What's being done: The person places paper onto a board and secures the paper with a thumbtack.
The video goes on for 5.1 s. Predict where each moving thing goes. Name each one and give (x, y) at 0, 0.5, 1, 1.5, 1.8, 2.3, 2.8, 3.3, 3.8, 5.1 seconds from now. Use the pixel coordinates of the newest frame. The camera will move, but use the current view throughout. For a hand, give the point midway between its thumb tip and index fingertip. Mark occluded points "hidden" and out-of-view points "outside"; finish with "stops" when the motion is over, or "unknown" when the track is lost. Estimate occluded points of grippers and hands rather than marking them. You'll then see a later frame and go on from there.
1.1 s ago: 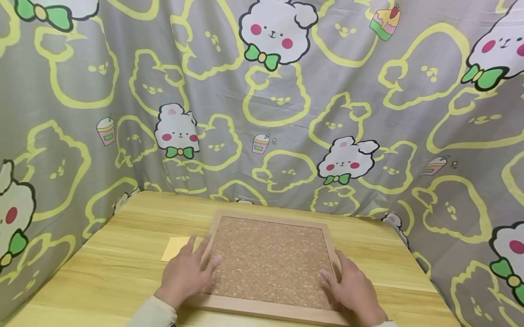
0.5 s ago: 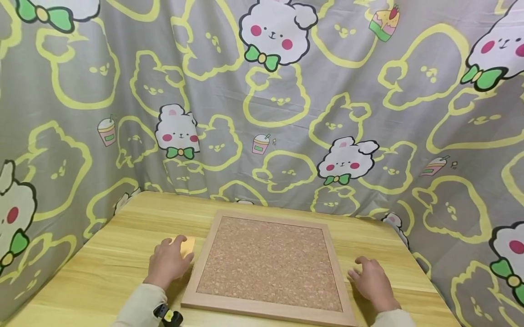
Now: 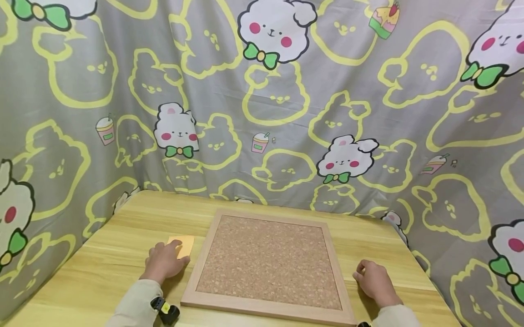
orange square paper note: (179, 246) (180, 247) (181, 244) (187, 231) (194, 229) (205, 230) (216, 231) (231, 237) (245, 240) (266, 250)
small pink thumbtack: hidden hidden hidden hidden (350, 266) (342, 258) (336, 254) (328, 250) (317, 248) (290, 242)
left hand: (182, 253) (175, 253) (170, 245) (177, 234) (185, 233) (197, 233) (207, 233) (223, 239) (238, 242) (258, 252)
right hand: (358, 277) (360, 274) (359, 273) (355, 268) (354, 266) (346, 259) (339, 255) (330, 252) (317, 250) (289, 246)

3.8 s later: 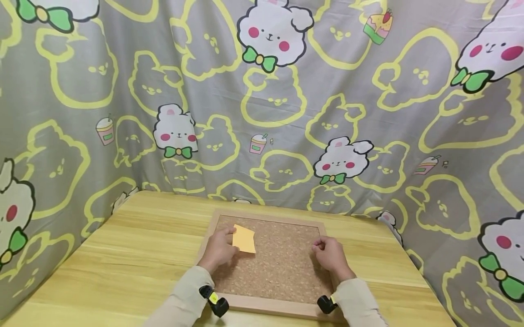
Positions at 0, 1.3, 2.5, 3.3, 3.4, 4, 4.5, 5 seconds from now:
orange square paper note: (243, 239) (264, 249) stops
small pink thumbtack: (314, 246) (288, 241) (272, 239) (270, 240) stops
left hand: (236, 241) (256, 251) (261, 252) (261, 253) (261, 253) (261, 253) (259, 253) (259, 260)
right hand: (314, 249) (287, 245) (272, 242) (273, 243) (273, 243) (272, 244) (273, 245) (277, 258)

